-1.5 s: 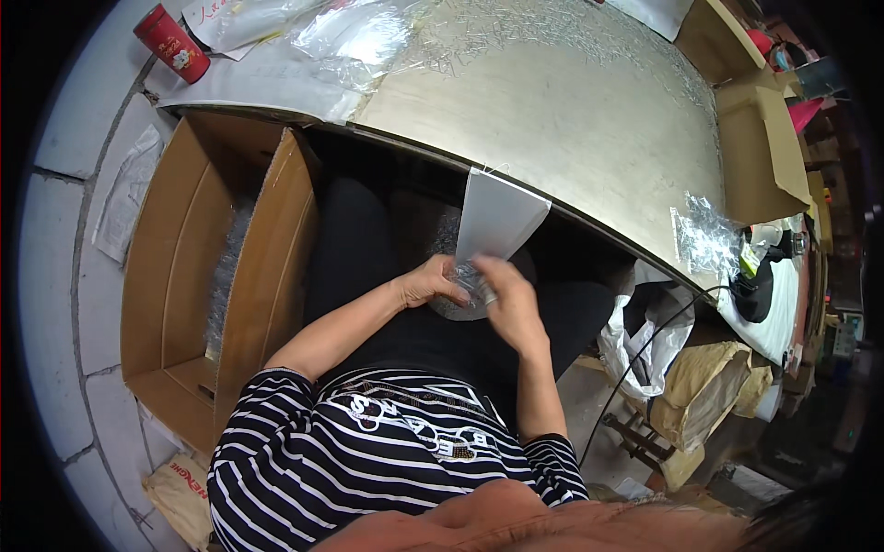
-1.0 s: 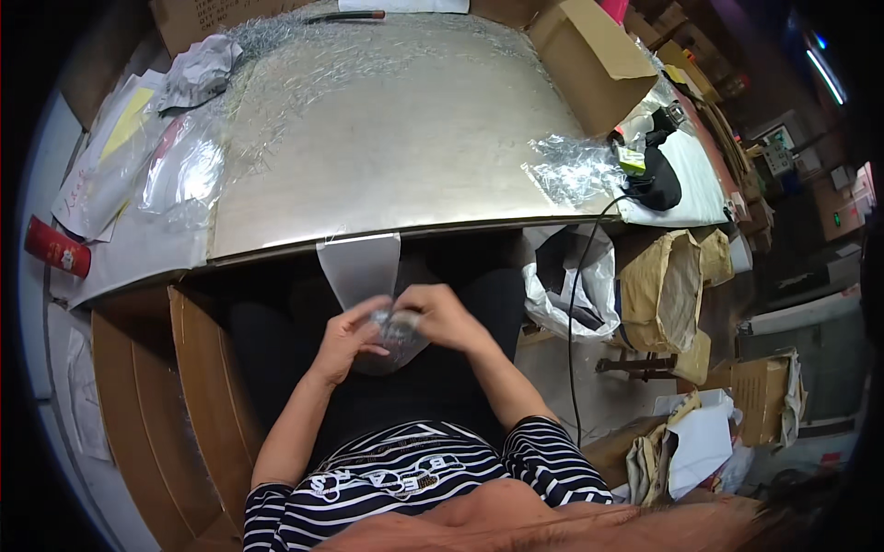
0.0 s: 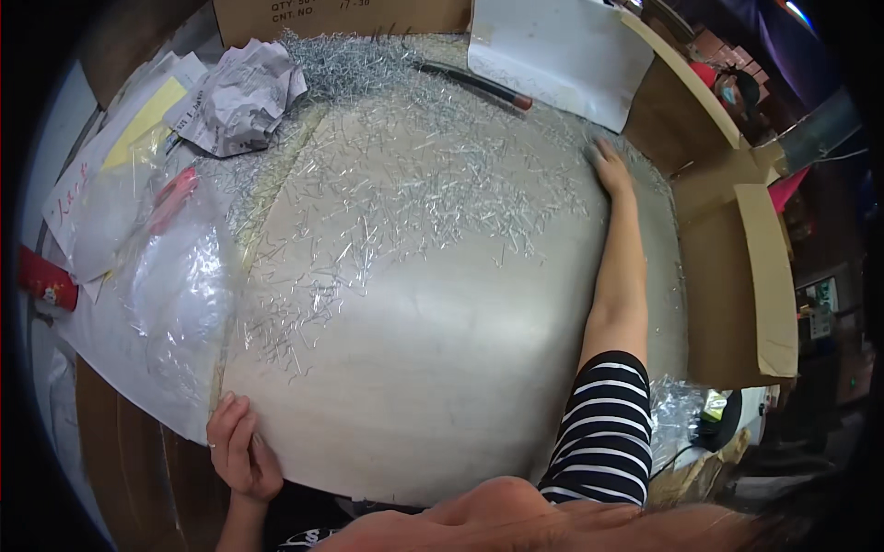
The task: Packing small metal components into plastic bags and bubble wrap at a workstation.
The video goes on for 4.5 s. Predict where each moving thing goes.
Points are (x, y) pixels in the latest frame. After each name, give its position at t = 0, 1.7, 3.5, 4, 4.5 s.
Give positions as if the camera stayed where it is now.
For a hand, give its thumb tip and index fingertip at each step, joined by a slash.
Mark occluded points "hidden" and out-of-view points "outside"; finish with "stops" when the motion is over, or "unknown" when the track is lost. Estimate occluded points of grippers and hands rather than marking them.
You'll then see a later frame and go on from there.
small clear plastic bag for metal pins: hidden (381, 533) (394, 512) (388, 536) (387, 540)
left hand: (247, 442)/(247, 420) (366, 519)/(371, 517) (393, 529)/(400, 503) (392, 536)/(400, 520) (383, 535)/(403, 513)
right hand: (585, 148)/(596, 135) (386, 521)/(392, 514) (437, 537)/(422, 527) (400, 534)/(392, 521) (406, 533)/(404, 522)

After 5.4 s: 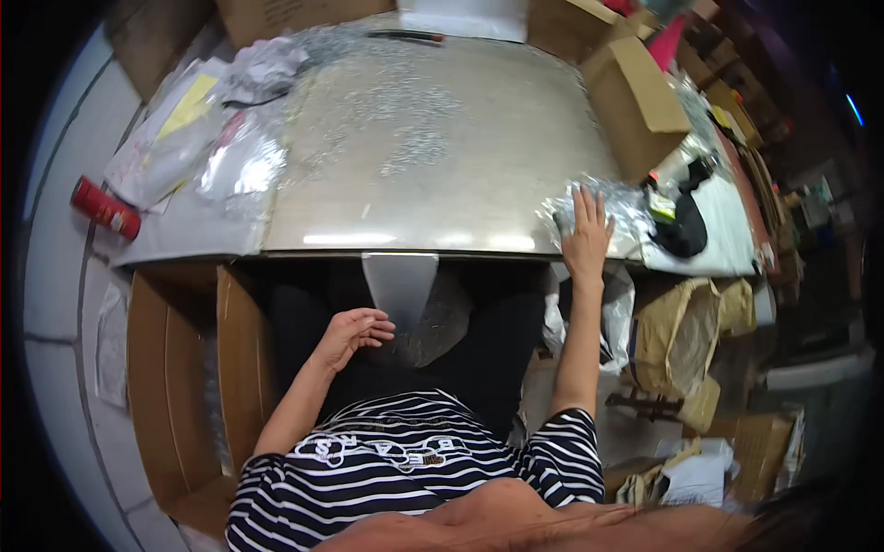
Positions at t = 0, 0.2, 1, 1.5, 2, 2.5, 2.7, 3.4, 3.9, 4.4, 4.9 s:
small clear plastic bag for metal pins: (583, 215) (602, 218) hidden hidden hidden hidden hidden hidden hidden hidden hidden
small clear plastic bag for metal pins: hidden hidden (313, 208) (395, 296) (404, 351) (399, 339) (397, 343) (408, 339) (411, 341) (415, 343) (410, 348)
left hand: (369, 315)/(382, 314) (379, 315)/(390, 313) (344, 244)/(325, 212) (372, 264)/(370, 265) (393, 349)/(385, 343) (400, 309)/(408, 315) (374, 303)/(399, 325) (410, 348)/(414, 332) (406, 352)/(411, 337) (407, 354)/(419, 329) (399, 349)/(406, 338)
right hand: (569, 221)/(576, 191) (576, 219)/(579, 196) (443, 181)/(442, 149) (398, 264)/(401, 242) (424, 348)/(424, 342) (432, 244)/(428, 211) (434, 286)/(424, 251) (420, 329)/(403, 298) (422, 293)/(419, 287) (462, 136)/(459, 126) (438, 205)/(427, 182)

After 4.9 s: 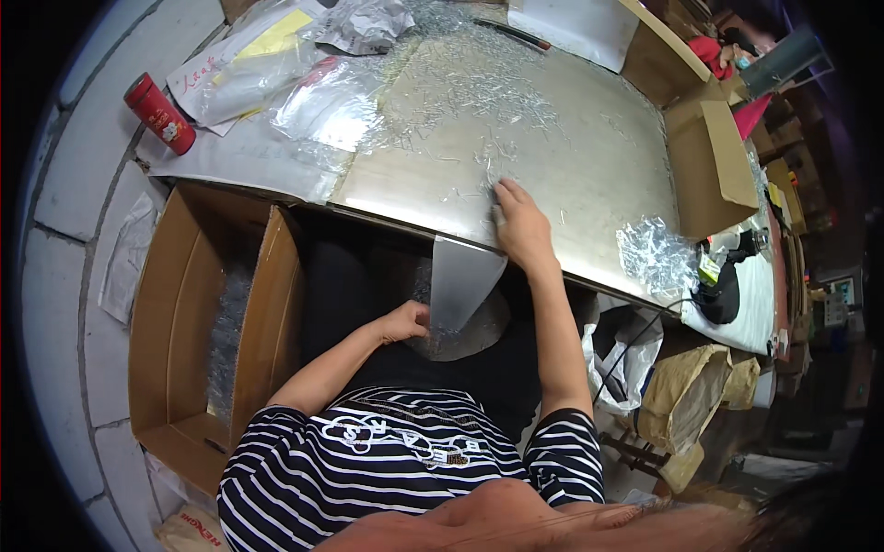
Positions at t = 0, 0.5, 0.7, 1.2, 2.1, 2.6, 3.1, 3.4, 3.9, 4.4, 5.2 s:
small clear plastic bag for metal pins: (441, 335) (446, 330) (448, 331) (448, 331) (446, 330) (439, 349) (489, 296) (641, 256) hidden hidden hidden
left hand: (430, 334)/(439, 324) (441, 332)/(444, 323) (442, 332)/(444, 323) (444, 335)/(452, 322) (443, 335)/(452, 322) (439, 327)/(449, 335) (424, 274)/(450, 276) (433, 302)/(449, 307) (398, 237)/(404, 228) (410, 158)/(397, 148) (423, 219)/(422, 201)
right hand: (513, 205)/(509, 180) (528, 180)/(533, 163) (515, 192)/(519, 181) (516, 195)/(526, 174) (468, 335)/(451, 316) (469, 324)/(465, 311) (516, 289)/(518, 287) (636, 277)/(641, 265) (575, 202)/(569, 169) (504, 115)/(501, 90) (548, 167)/(542, 154)

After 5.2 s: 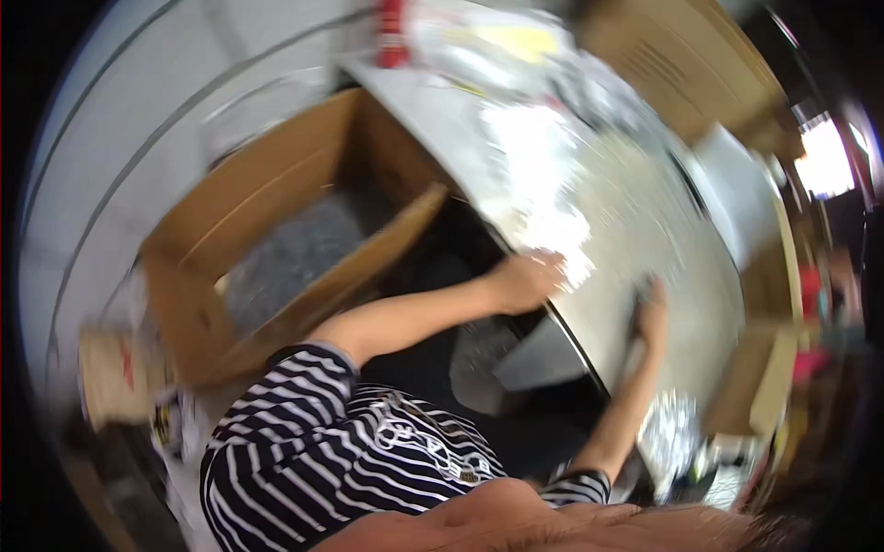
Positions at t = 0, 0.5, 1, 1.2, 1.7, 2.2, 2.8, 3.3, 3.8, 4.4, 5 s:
small clear plastic bag for metal pins: (557, 246) (565, 245) (558, 221) (560, 223) (572, 219) (547, 193) (557, 229) (547, 210) (545, 237) (560, 289) (571, 292)
empty clear plastic bag: hidden hidden hidden hidden hidden hidden hidden hidden hidden (527, 267) (544, 261)
left hand: (549, 293)/(557, 279) (543, 276)/(550, 271) (550, 205)/(550, 206) (539, 196)/(539, 197) (538, 201)/(537, 203) (505, 199)/(508, 203) (509, 217)/(510, 222) (527, 263)/(523, 259) (527, 251)/(523, 249) (512, 267)/(511, 263) (542, 285)/(561, 260)
right hand: (648, 312)/(649, 298) (617, 337)/(627, 314) (567, 238)/(579, 222) (564, 251)/(572, 238) (548, 231)/(580, 213) (559, 206)/(559, 199) (575, 238)/(573, 238) (554, 167)/(551, 170) (551, 261)/(563, 239) (589, 296)/(596, 293) (593, 306)/(606, 295)

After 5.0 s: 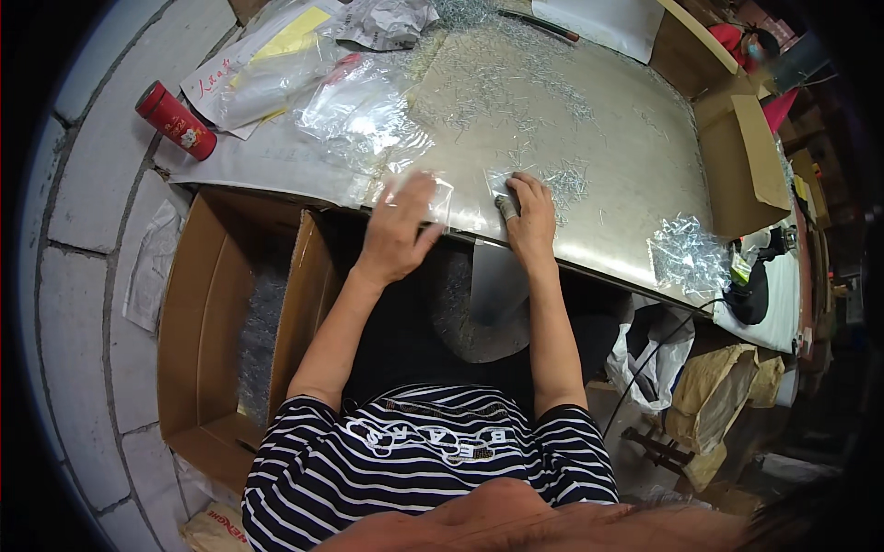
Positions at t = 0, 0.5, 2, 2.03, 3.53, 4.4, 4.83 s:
small clear plastic bag for metal pins: (477, 203) (487, 197) (500, 309) (502, 311) (467, 313) (485, 334) (473, 333)
empty clear plastic bag: (418, 201) (421, 201) (434, 304) (438, 310) (429, 294) hidden hidden
left hand: (435, 223)/(432, 189) (433, 234)/(449, 209) (421, 224)/(442, 224) (406, 223)/(428, 219) (476, 302)/(473, 286) (469, 315)/(490, 308) (485, 337)/(487, 324)
right hand: (507, 200)/(511, 180) (513, 203)/(518, 181) (532, 293)/(532, 285) (538, 296)/(538, 287) (541, 195)/(543, 171) (532, 318)/(526, 301) (484, 339)/(475, 323)

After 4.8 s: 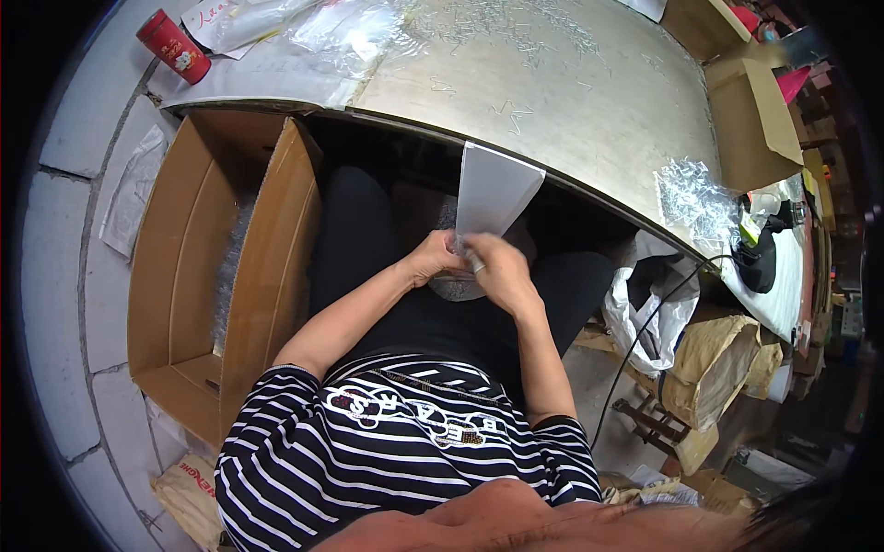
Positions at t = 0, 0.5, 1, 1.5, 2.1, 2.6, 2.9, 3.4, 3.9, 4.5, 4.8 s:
small clear plastic bag for metal pins: (460, 258) (462, 245) (462, 234) (458, 232) (452, 229) (450, 233) (457, 238) (452, 231) (453, 254) (469, 233) (487, 222)
empty clear plastic bag: hidden hidden (423, 288) hidden hidden hidden (431, 284) (431, 280) (400, 282) (425, 261) (410, 277)
left hand: (473, 265)/(477, 252) (458, 211)/(477, 226) (455, 202)/(474, 210) (440, 187)/(471, 204) (455, 240)/(460, 224) (453, 242)/(460, 229) (453, 236)/(457, 228) (448, 226)/(458, 220) (450, 220)/(474, 234) (450, 239)/(456, 233) (445, 239)/(444, 248)
right hand: (472, 262)/(462, 243) (467, 263)/(472, 237) (472, 235)/(480, 213) (492, 211)/(486, 209) (479, 235)/(486, 189) (473, 235)/(470, 196) (484, 220)/(490, 190) (494, 203)/(489, 194) (470, 247)/(468, 234) (483, 208)/(482, 208) (511, 194)/(509, 196)

